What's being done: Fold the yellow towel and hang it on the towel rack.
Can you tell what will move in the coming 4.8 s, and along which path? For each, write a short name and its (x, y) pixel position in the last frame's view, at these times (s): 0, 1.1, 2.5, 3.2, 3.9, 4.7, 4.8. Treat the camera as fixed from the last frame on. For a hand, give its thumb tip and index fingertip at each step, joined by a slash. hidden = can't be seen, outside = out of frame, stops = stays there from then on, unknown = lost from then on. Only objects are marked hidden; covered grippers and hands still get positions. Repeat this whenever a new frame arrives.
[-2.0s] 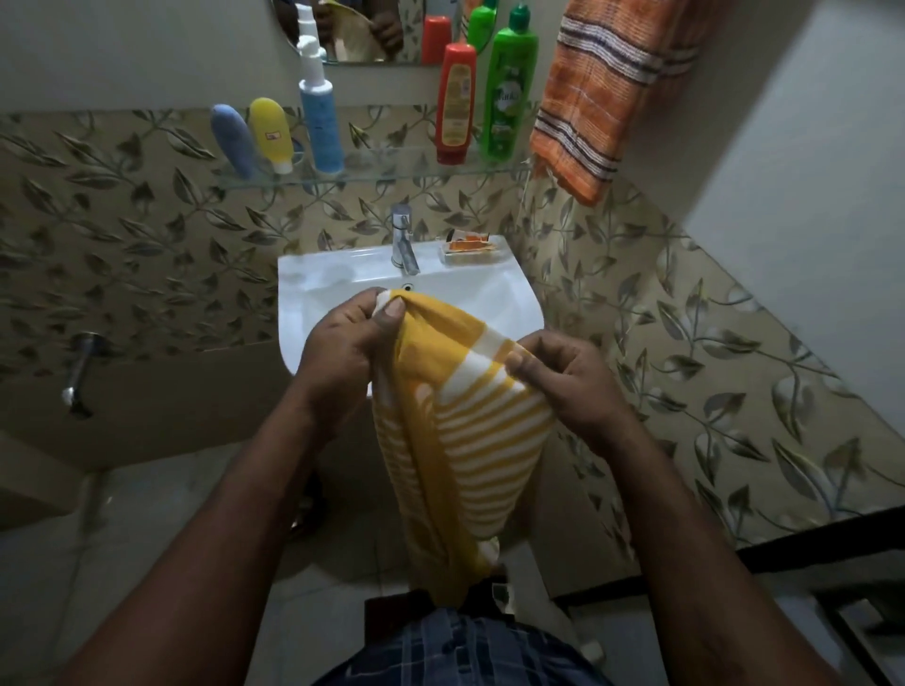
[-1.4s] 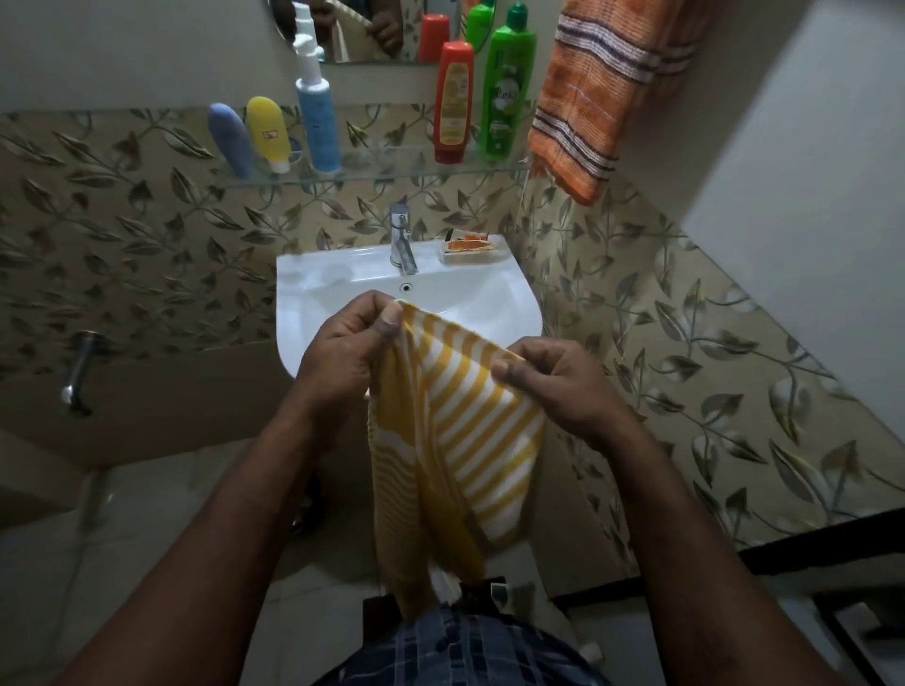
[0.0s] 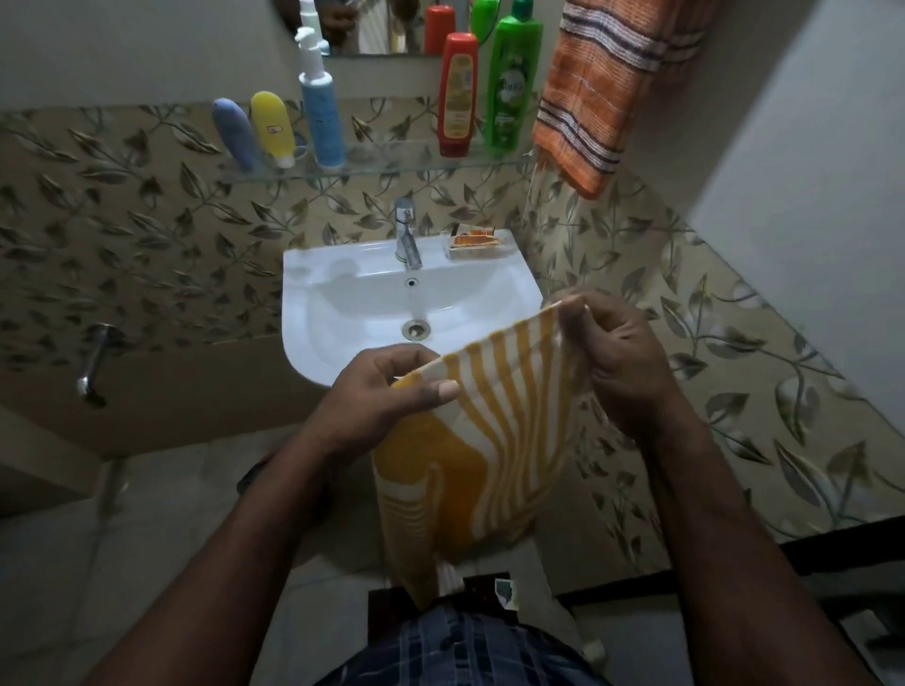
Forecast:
yellow and white striped towel: (467, 446) (470, 422) (477, 438) (497, 449) (471, 460) (461, 439) (456, 446)
left hand: (458, 387)/(449, 386) (471, 362)/(465, 360) (454, 383)/(450, 392) (484, 430)/(467, 431) (471, 435)/(475, 417) (419, 379)/(418, 380) (417, 377)/(410, 369)
right hand: (565, 292)/(548, 328) (502, 313)/(509, 334) (560, 314)/(557, 310) (546, 343)/(536, 327) (497, 345)/(500, 351) (513, 344)/(530, 335) (485, 379)/(498, 345)

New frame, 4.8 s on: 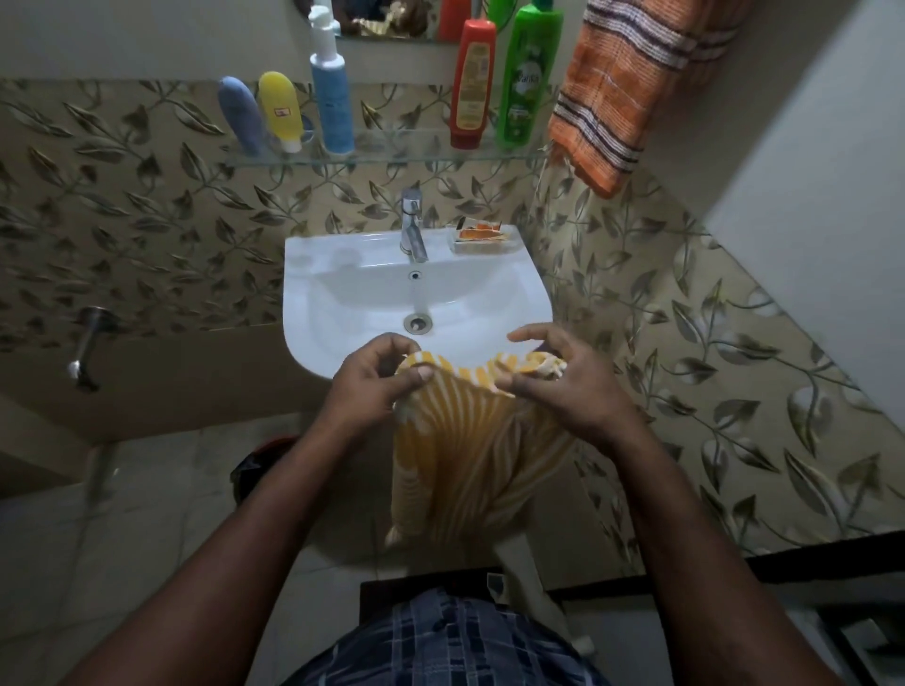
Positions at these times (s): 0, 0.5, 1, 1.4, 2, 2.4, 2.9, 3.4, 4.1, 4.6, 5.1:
yellow and white striped towel: (467, 446) (458, 478) (440, 490) (465, 472) (451, 511) (460, 479) (461, 483) (462, 477) (473, 484) (464, 458) (458, 463)
left hand: (428, 375)/(422, 366) (466, 403)/(454, 393) (453, 397)/(446, 398) (351, 402)/(355, 402) (448, 395)/(487, 402) (470, 378)/(464, 383) (476, 400)/(452, 408) (458, 380)/(458, 379) (463, 344)/(461, 342) (473, 353)/(486, 351) (470, 348)/(479, 351)
right hand: (499, 379)/(513, 344) (486, 368)/(487, 372) (468, 385)/(468, 390) (493, 408)/(500, 426) (471, 344)/(471, 360) (501, 357)/(507, 351) (483, 403)/(477, 408) (479, 388)/(496, 390) (490, 377)/(494, 373) (493, 356)/(502, 355) (482, 344)/(501, 345)

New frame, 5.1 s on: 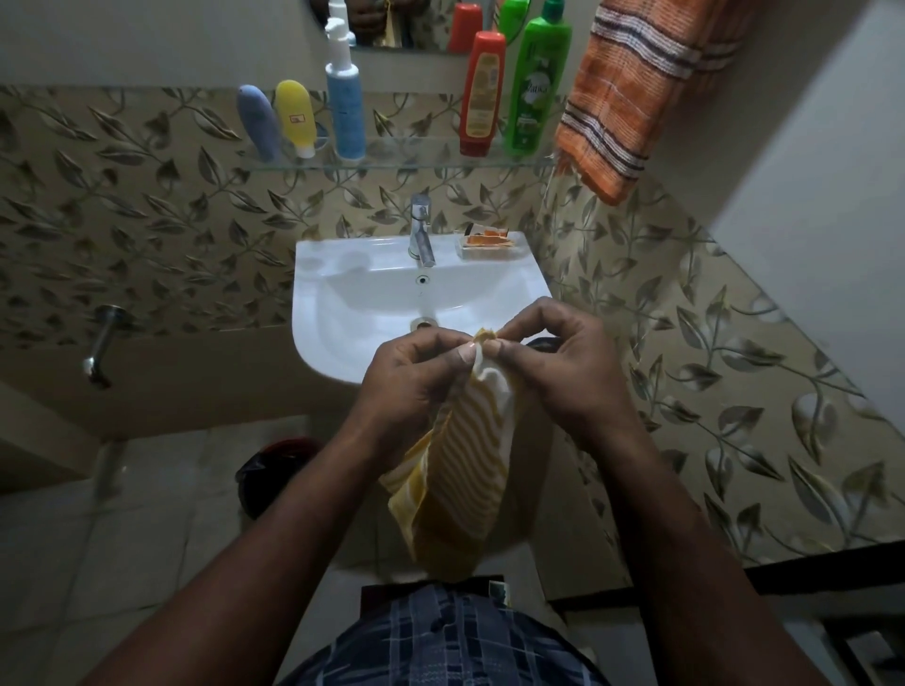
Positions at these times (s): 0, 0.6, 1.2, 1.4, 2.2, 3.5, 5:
yellow and white striped towel: (460, 460) (464, 459) (452, 452) (456, 447) (520, 436) (425, 437) (482, 468)
left hand: (474, 347)/(482, 350) (473, 350)/(483, 352) (486, 359)/(494, 363) (497, 373)/(485, 382) (532, 361)/(521, 362) (465, 361)/(453, 372) (498, 368)/(499, 376)
right hand: (486, 343)/(504, 344) (488, 353)/(499, 340) (497, 347)/(501, 345) (502, 335)/(504, 333) (528, 324)/(529, 320) (497, 314)/(500, 311) (538, 360)/(512, 344)

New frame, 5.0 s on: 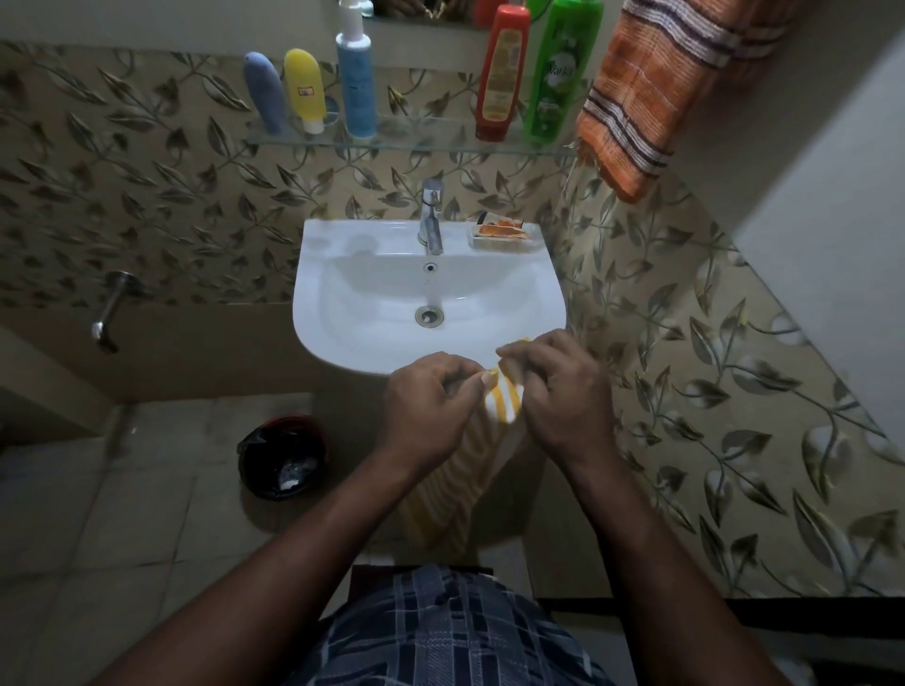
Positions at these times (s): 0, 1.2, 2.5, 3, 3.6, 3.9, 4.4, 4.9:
yellow and white striped towel: (460, 474) (515, 466) (497, 435) (508, 435) (517, 422) (517, 434) (512, 431) (511, 413)
left hand: (485, 371)/(487, 378) (517, 400)/(513, 380) (468, 401)/(429, 420) (509, 392)/(500, 392) (515, 361)/(496, 355) (503, 358)/(498, 349) (505, 359)/(499, 362) (492, 357)/(493, 354)
right hand: (530, 364)/(504, 346) (538, 367)/(539, 359) (592, 312)/(598, 297) (538, 320)/(546, 309) (549, 308)/(558, 303) (548, 309)/(557, 303) (550, 309)/(561, 305) (571, 305)/(583, 297)

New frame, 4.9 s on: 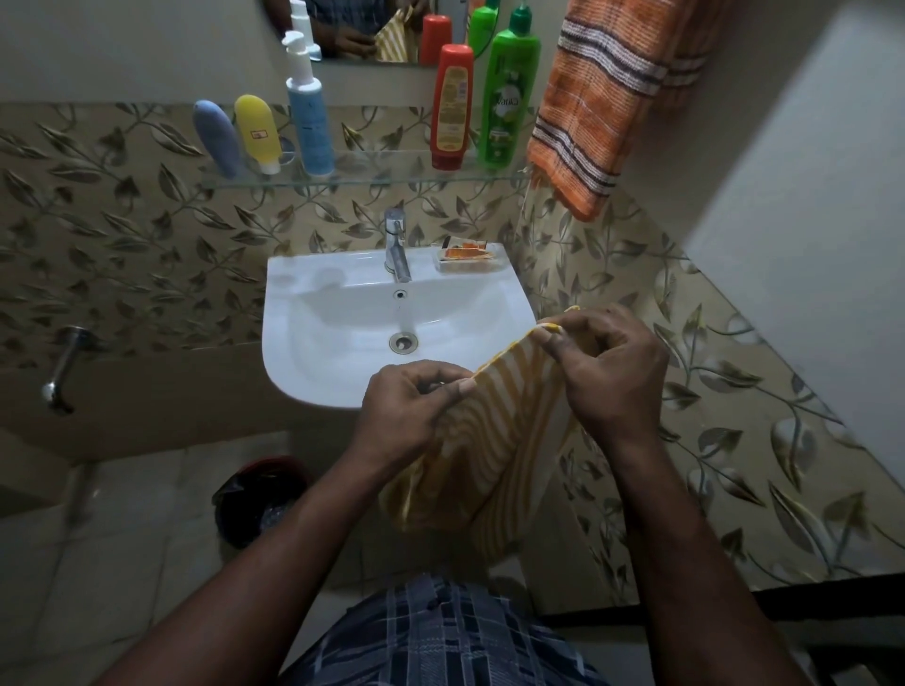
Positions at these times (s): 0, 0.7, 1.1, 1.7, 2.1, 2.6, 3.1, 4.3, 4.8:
yellow and white striped towel: (495, 438) (508, 455) (505, 453) (499, 452) (494, 454) (477, 493) (480, 504) (493, 470) (476, 458)
left hand: (471, 384)/(472, 381) (492, 382)/(491, 385) (467, 373)/(459, 381) (470, 357)/(477, 361) (461, 373)/(467, 374) (478, 381)/(477, 396) (485, 407)/(483, 400) (503, 419)/(485, 423) (470, 387)/(449, 409)
right hand: (542, 327)/(552, 318) (532, 322)/(539, 316) (541, 328)/(550, 322) (555, 332)/(563, 314) (580, 341)/(579, 320) (495, 386)/(479, 361) (489, 418)/(501, 417) (521, 369)/(527, 373) (551, 361)/(557, 365)

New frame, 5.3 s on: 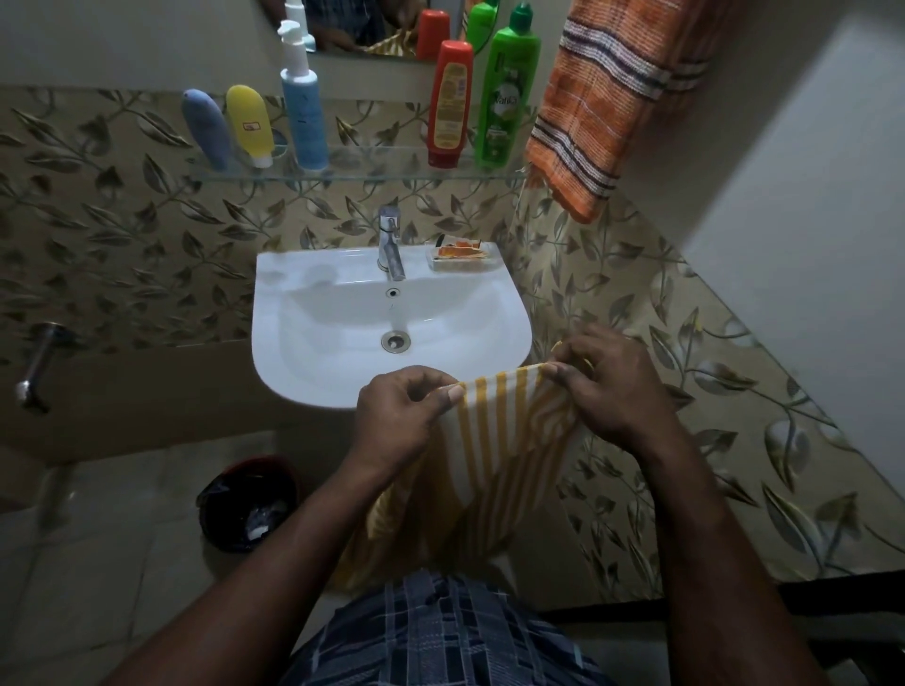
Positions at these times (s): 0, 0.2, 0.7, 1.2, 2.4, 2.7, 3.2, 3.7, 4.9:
yellow and white striped towel: (474, 470) (480, 471) (480, 500) (483, 502) (494, 487) (488, 484) (496, 496) (500, 501) (481, 472)
left hand: (459, 389)/(454, 388) (462, 389)/(459, 392) (474, 413)/(490, 407) (439, 417)/(455, 411) (482, 418)/(489, 403) (444, 397)/(445, 393) (498, 410)/(499, 404) (520, 438)/(526, 450) (422, 485)/(403, 460)
right hand: (547, 365)/(553, 373) (548, 369)/(546, 349) (493, 419)/(504, 423) (509, 410)/(518, 413) (523, 392)/(528, 394) (530, 393)/(533, 394) (523, 394)/(527, 395) (534, 402)/(538, 402) (537, 389)/(541, 387)

